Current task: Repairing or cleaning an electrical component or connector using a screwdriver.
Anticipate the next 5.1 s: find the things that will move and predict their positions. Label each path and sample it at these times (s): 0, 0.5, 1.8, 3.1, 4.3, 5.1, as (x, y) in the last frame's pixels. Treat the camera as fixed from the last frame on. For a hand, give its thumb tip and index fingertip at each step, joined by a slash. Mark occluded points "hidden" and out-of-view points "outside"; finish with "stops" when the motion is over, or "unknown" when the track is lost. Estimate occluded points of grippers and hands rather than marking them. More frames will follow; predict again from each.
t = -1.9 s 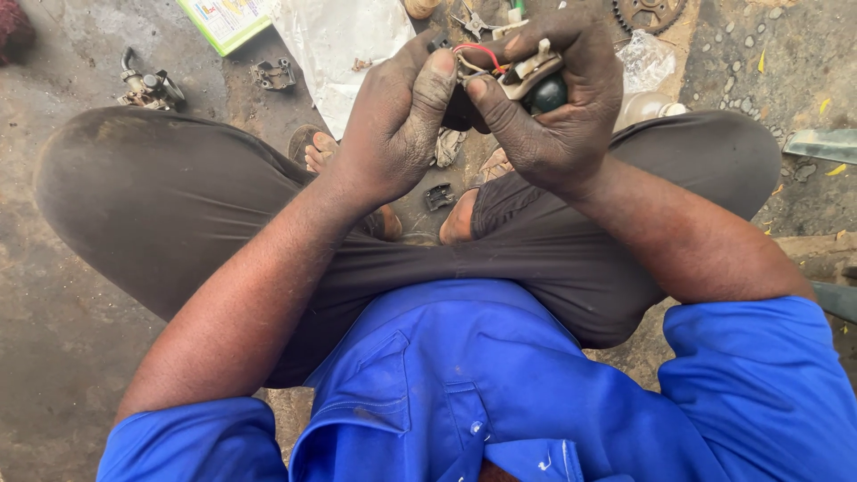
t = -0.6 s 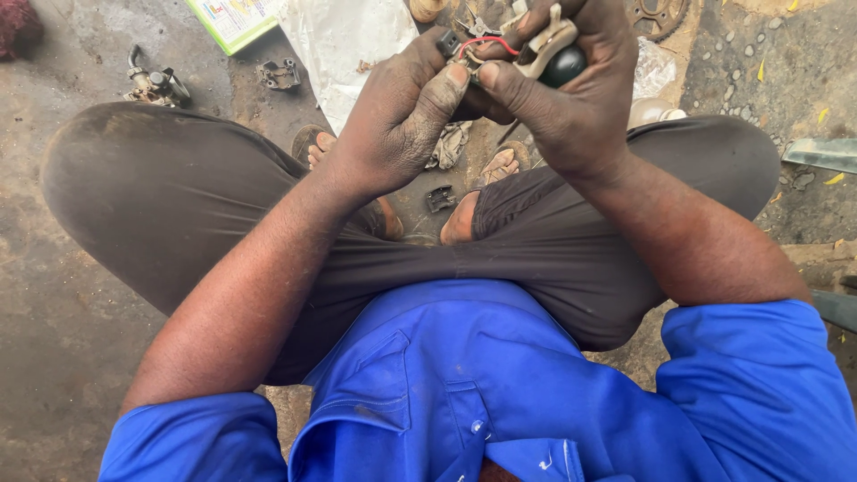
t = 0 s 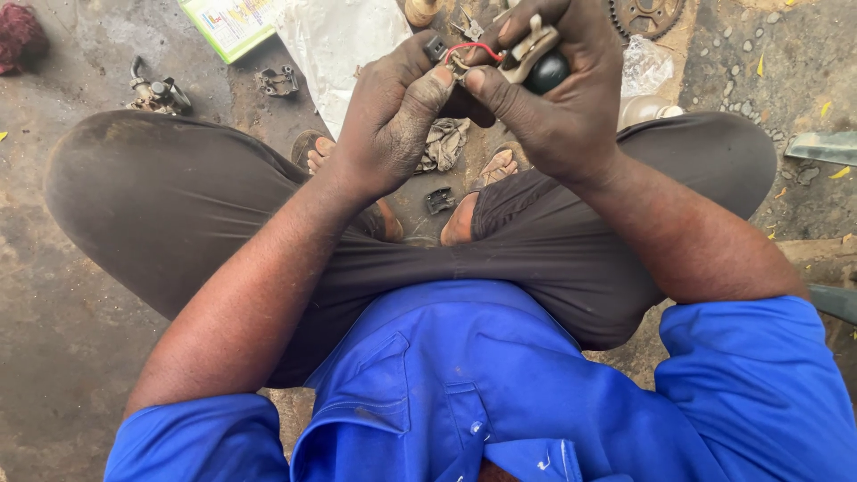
wired switch assembly with white connectors: (479, 67) (483, 50) (446, 72) (455, 91) (453, 105) (459, 114)
small green screwdriver: (542, 75) (544, 68) (535, 82) (516, 88) (522, 91) (526, 105)
left hand: (447, 73)/(477, 59) (450, 62)/(479, 50) (438, 39)/(449, 20) (447, 76)/outside (452, 96)/outside (471, 116)/(449, 7)
right hand: (476, 72)/(516, 40) (476, 67)/(507, 31) (460, 100)/(479, 28) (468, 62)/(466, 41) (468, 91)/(462, 54) (475, 96)/(470, 73)

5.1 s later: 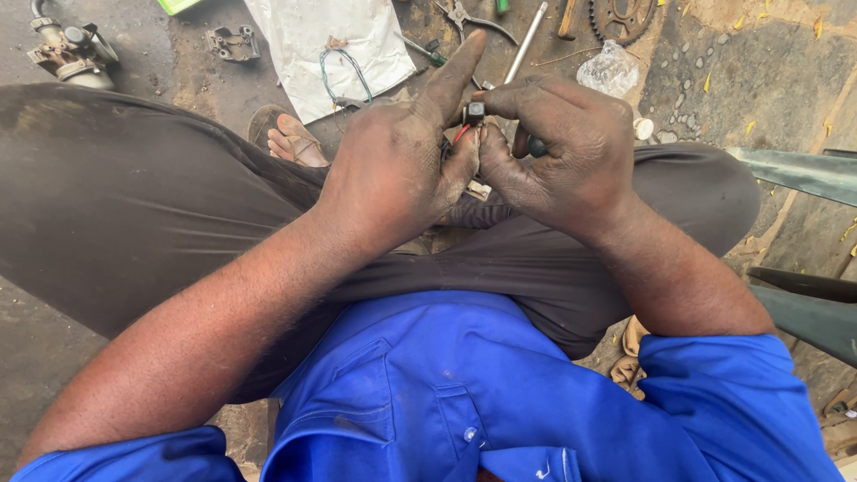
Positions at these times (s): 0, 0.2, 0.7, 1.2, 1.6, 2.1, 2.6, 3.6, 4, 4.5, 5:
wired switch assembly with white connectors: (465, 142) (467, 144) (470, 151) (465, 157) (445, 147) (472, 144) (456, 140) (454, 157) (458, 171) (449, 147) (457, 149)
small green screwdriver: (537, 146) (534, 143) (547, 134) (540, 129) (549, 115) (558, 134) (553, 128) (496, 147) (505, 149) (516, 152) (565, 121)
left hand: (473, 142)/(469, 27) (475, 137)/(476, 70) (464, 118)/(459, 80) (466, 111)/(453, 90) (459, 89)/(458, 76) (474, 82)/(487, 82) (477, 106)/(465, 132) (460, 88)/(471, 136) (464, 104)/(467, 150) (457, 83)/(461, 135) (458, 78)/(471, 142)
right hand: (483, 126)/(483, 104) (490, 125)/(486, 102) (480, 124)/(488, 92) (490, 102)/(478, 90) (493, 109)/(478, 88) (499, 100)/(500, 71) (498, 102)/(498, 79) (512, 62)/(459, 54) (496, 68)/(454, 71) (511, 58)/(472, 48) (506, 119)/(501, 69)

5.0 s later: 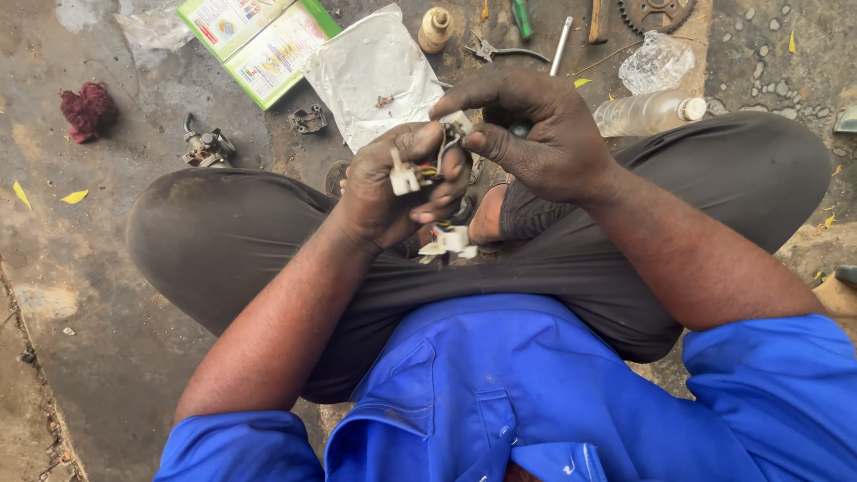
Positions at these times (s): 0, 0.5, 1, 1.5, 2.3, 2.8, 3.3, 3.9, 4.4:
wired switch assembly with white connectors: (433, 174) (440, 146) (428, 162) (430, 158) (429, 193) (423, 192) (418, 183) (416, 180) (416, 210)
small green screwdriver: (517, 131) (518, 119) (513, 143) (513, 149) (512, 159) (508, 156) (509, 150) (512, 141) (509, 159)
left hand: (421, 120)/(449, 167) (455, 158)/(449, 125) (438, 130)/(446, 146) (437, 144)/(446, 151) (442, 183)/(454, 177) (437, 178)/(449, 175) (443, 142)/(451, 145) (425, 141)/(448, 156) (448, 175)/(455, 185)
right hand: (465, 142)/(449, 105) (468, 119)/(470, 101) (453, 157)/(438, 100) (440, 145)/(428, 109) (466, 198)/(436, 160) (458, 196)/(439, 154) (449, 137)/(461, 120) (469, 165)/(442, 117) (472, 204)/(437, 161)

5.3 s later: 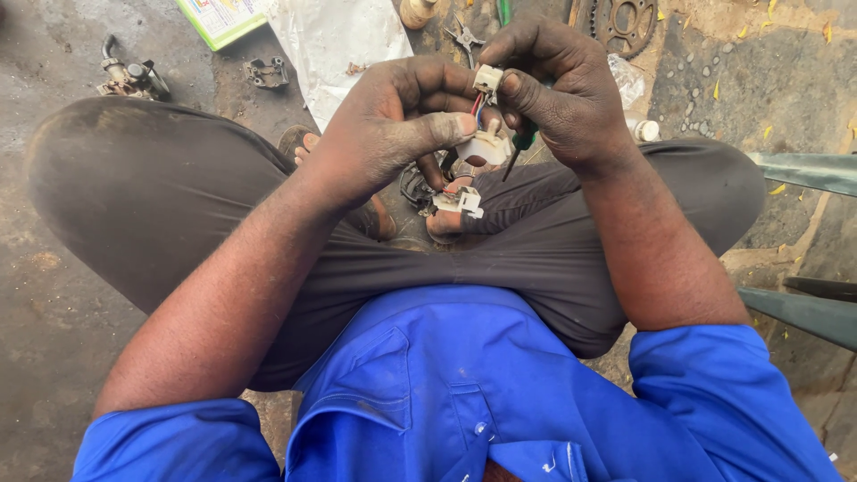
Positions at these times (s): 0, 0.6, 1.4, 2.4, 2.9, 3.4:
wired switch assembly with white connectors: (471, 138) (448, 142) (448, 133) (428, 141) (412, 109) (408, 91)
small green screwdriver: (522, 139) (510, 149) hidden (508, 128) hidden hidden
left hand: (467, 122)/(483, 92) (465, 101)/(475, 105) (454, 106)/(449, 101) (460, 93)/(464, 99) (406, 47)/(416, 55) (403, 33)/(415, 26)
right hand: (505, 83)/(491, 69) (498, 96)/(487, 84) (458, 113)/(467, 67) (491, 82)/(493, 84) unknown

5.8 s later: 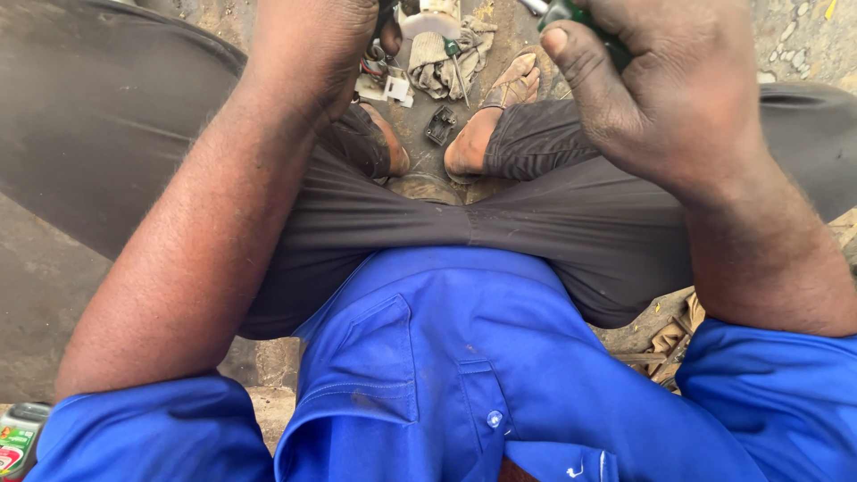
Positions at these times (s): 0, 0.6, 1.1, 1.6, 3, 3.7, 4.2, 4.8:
wired switch assembly with white connectors: (395, 40) (397, 39) (395, 40) (407, 44) (402, 47) (409, 36) (410, 20) (407, 38)
large green-handled screwdriver: (562, 13) (542, 24) (527, 30) (505, 33) (518, 64) (505, 56) (534, 49) (548, 57)
left hand: outside outside outside outside/(399, 12) (391, 35)/(390, 19) outside outside outside
right hand: (565, 40)/(582, 46) (541, 43)/(555, 36) (537, 34)/(513, 35) (521, 62)/outside (517, 83)/(507, 31) (510, 72)/(489, 37) (518, 70)/(515, 7) (541, 81)/(545, 31)

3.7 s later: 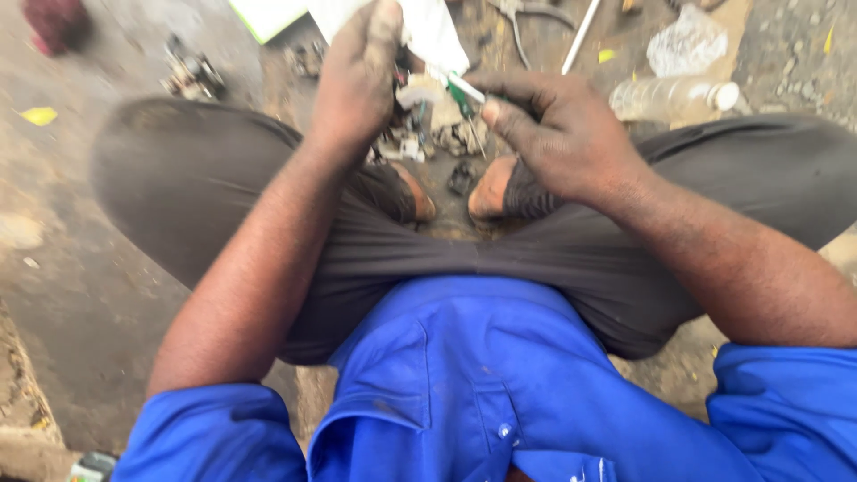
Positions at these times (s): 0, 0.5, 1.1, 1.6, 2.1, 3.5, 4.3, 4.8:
wired switch assembly with white connectors: (408, 91) (404, 79) (399, 92) (403, 96) (403, 89) (409, 74) (422, 75) (422, 77)
large green-handled screwdriver: (482, 96) (493, 88) (501, 93) (483, 103) (492, 95) (438, 65) (465, 55) (439, 59)
left hand: (389, 7)/(414, 29) outside/(399, 23) outside/(410, 22) (392, 1)/(407, 24) outside (367, 13)/outside (399, 30)/outside (397, 29)/outside
right hand: (486, 109)/(468, 84) (483, 106)/(473, 59) (501, 112)/(494, 74) (477, 123)/(483, 93) (485, 117)/(490, 84) (457, 108)/(429, 33) (491, 105)/(460, 31) (463, 115)/(445, 45)

